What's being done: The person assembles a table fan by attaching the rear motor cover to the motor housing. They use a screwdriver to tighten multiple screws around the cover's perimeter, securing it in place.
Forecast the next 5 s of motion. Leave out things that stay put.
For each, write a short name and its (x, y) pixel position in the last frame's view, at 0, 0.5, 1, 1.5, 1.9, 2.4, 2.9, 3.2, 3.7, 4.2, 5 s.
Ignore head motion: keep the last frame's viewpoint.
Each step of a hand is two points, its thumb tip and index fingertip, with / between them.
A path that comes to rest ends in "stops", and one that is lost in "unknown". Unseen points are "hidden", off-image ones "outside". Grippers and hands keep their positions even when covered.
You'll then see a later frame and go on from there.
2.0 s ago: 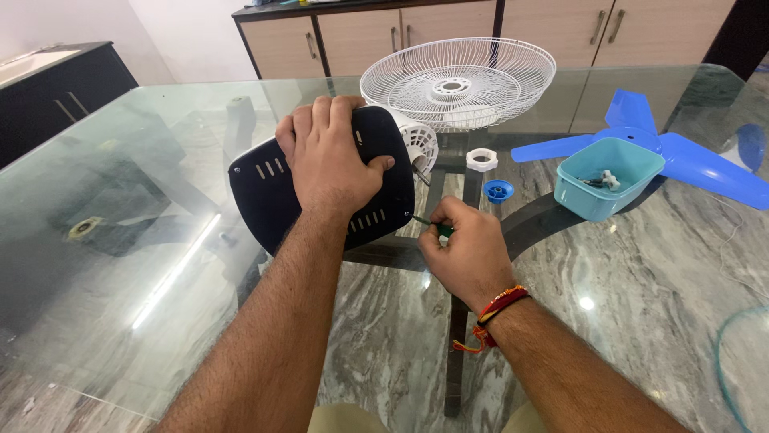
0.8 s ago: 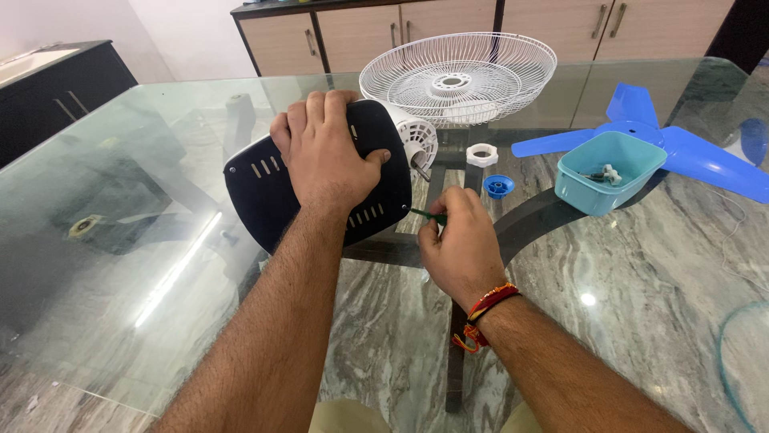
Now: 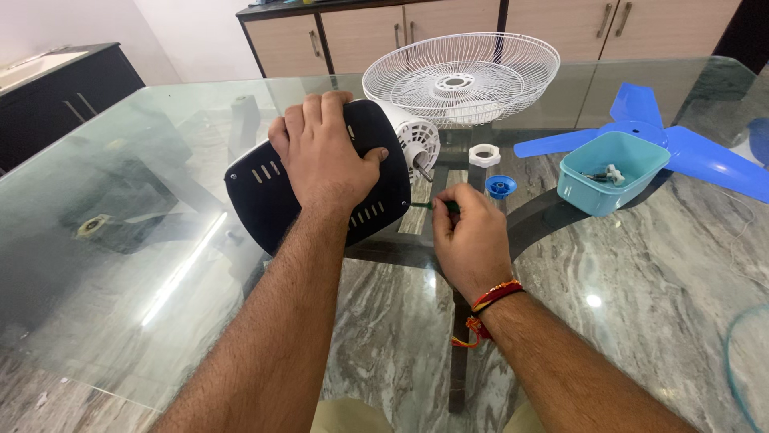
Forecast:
green-handled screwdriver: (440, 207) (436, 208) (426, 210) (428, 211) (426, 212) (427, 212) (432, 220) (435, 217) (435, 216) (435, 220) (430, 222)
right hand: (434, 203)/(439, 203) (430, 210)/(435, 198) (438, 203)/(440, 207) (429, 218)/(430, 208) (431, 216)/(435, 203) (435, 211)/(442, 200) (436, 229)/(425, 212) (432, 214)/(442, 204) (427, 220)/(433, 202) (423, 222)/(433, 204) (431, 237)/(417, 201)

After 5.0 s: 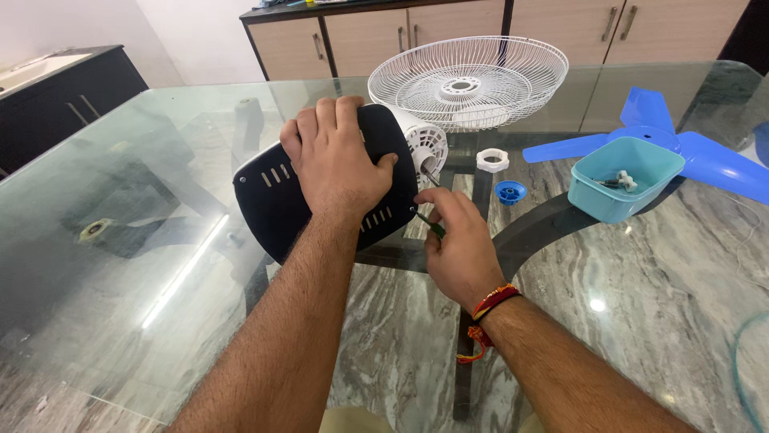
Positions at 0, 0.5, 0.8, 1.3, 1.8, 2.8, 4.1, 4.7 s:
green-handled screwdriver: (434, 225) (428, 218) (442, 220) (433, 218) (445, 218) (436, 211) (441, 211) (442, 210)
right hand: (435, 240)/(421, 204) (444, 223)/(449, 219) (442, 227)/(443, 219) (447, 225)/(458, 214) (439, 217)/(445, 222) (429, 219)/(428, 208) (430, 211)/(425, 208) (445, 215)/(439, 207)

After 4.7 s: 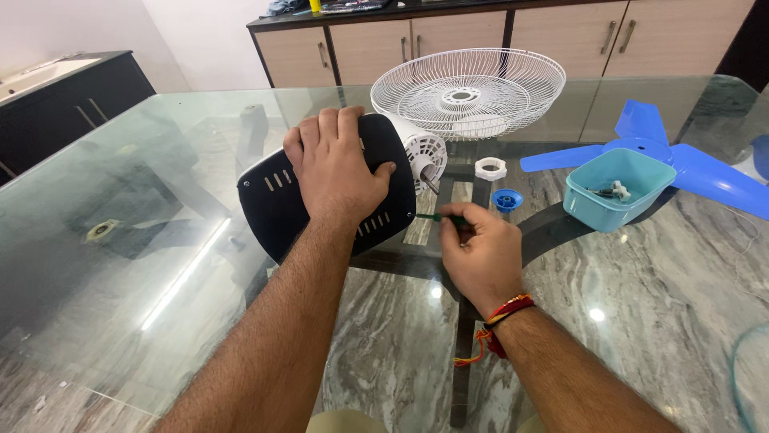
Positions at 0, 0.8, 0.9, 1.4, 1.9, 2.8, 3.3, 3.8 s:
green-handled screwdriver: (443, 218) (492, 230) (498, 232) stops
right hand: (446, 223)/(440, 215) (428, 220)/(433, 219) (408, 220)/(421, 222) (413, 218)/(422, 221) (413, 217)/(426, 220) (414, 215)/(423, 222) (411, 219)/(427, 220) (416, 222)/(419, 212)

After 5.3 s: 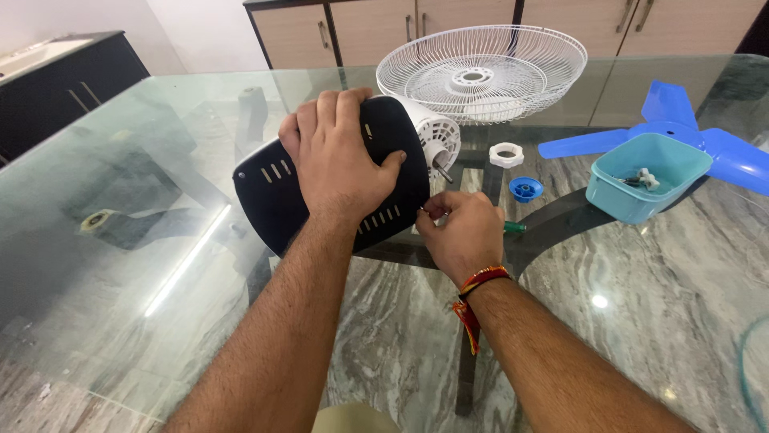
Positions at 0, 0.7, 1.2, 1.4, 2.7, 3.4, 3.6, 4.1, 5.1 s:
white table fan body with black base: (336, 173) (332, 173) (333, 174) (332, 177) (344, 172) (344, 172) (344, 172) (338, 176) (398, 177)
green-handled screwdriver: (512, 227) (512, 227) (512, 227) (512, 227) (512, 227) (512, 227) (502, 224) (476, 215) (513, 186)
small metal screw: (422, 209) (422, 205) (431, 205) (463, 176) (647, 153) hidden hidden hidden hidden
left hand: (395, 160)/(364, 93) (395, 151)/(363, 93) (397, 150)/(364, 92) (396, 140)/(371, 91) (502, 209)/(506, 194) (399, 169)/(396, 160) (327, 175)/(306, 150) (274, 167)/(273, 173) (381, 206)/(352, 202)
right hand: (419, 217)/(427, 217) (418, 209)/(429, 214) (431, 213)/(434, 208) (464, 181)/(466, 181) (652, 157)/(650, 149) (478, 205)/(474, 197) (457, 221)/(457, 199) (460, 226)/(461, 211) (513, 196)/(504, 201)

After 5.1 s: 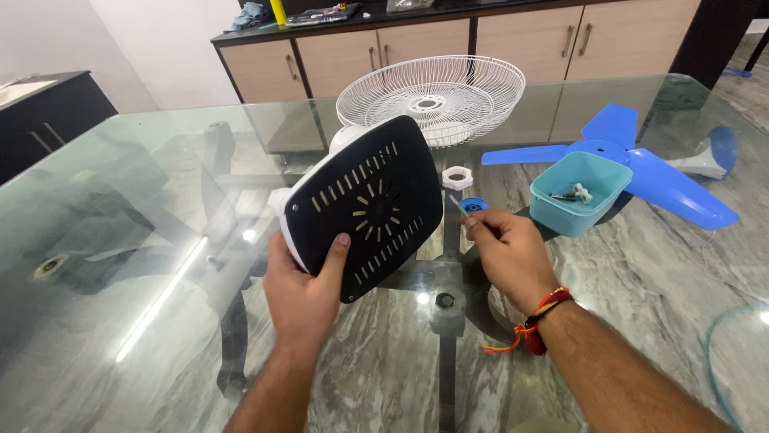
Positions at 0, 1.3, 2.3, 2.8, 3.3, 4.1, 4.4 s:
white table fan body with black base: (361, 208) (286, 224) (252, 232) (246, 234) (248, 231) (334, 203) (357, 195)
green-handled screwdriver: (465, 214) (471, 184) (382, 139) (345, 163) (337, 157) (426, 215) (436, 233)
left hand: (341, 240)/(314, 237) (254, 270)/(217, 248) (206, 280)/(181, 273) (205, 279)/(181, 271) (205, 276)/(179, 270) (345, 259)/(333, 243) (367, 236)/(327, 224)
right hand: (468, 222)/(462, 226) (451, 189)/(452, 201) (344, 172)/(376, 159) (311, 172)/(331, 170) (313, 174)/(317, 169) (432, 223)/(411, 228) (442, 247)/(446, 240)

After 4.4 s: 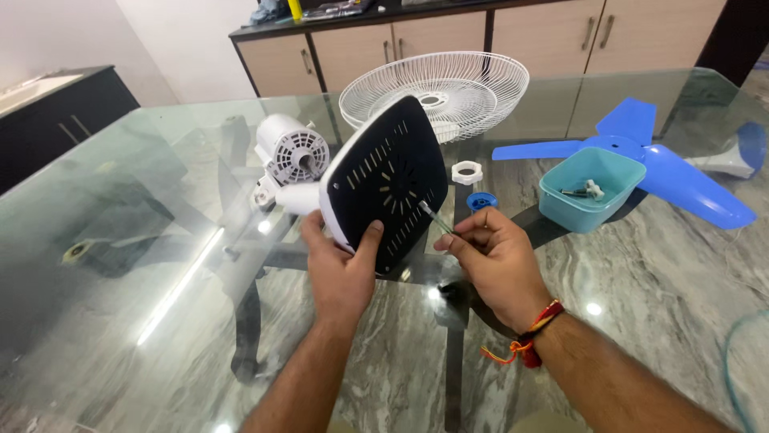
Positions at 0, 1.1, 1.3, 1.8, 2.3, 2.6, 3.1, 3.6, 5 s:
green-handled screwdriver: (445, 226) (428, 278) (425, 278) (425, 278) (410, 272) (423, 275) (424, 271) (423, 272) (440, 260)
left hand: (375, 226)/(336, 214) (365, 236)/(364, 240) (366, 235)/(365, 241) (368, 236)/(365, 241) (374, 242)/(371, 240) (375, 242)/(373, 240) (376, 242)/(374, 241) (376, 242)/(374, 242) (374, 263)/(372, 239)
right hand: (449, 238)/(453, 232) (416, 283)/(423, 281) (414, 283)/(421, 281) (414, 282)/(421, 279) (415, 263)/(425, 280) (410, 272)/(421, 282) (411, 272)/(420, 279) (417, 280)/(421, 273) (426, 263)/(432, 255)

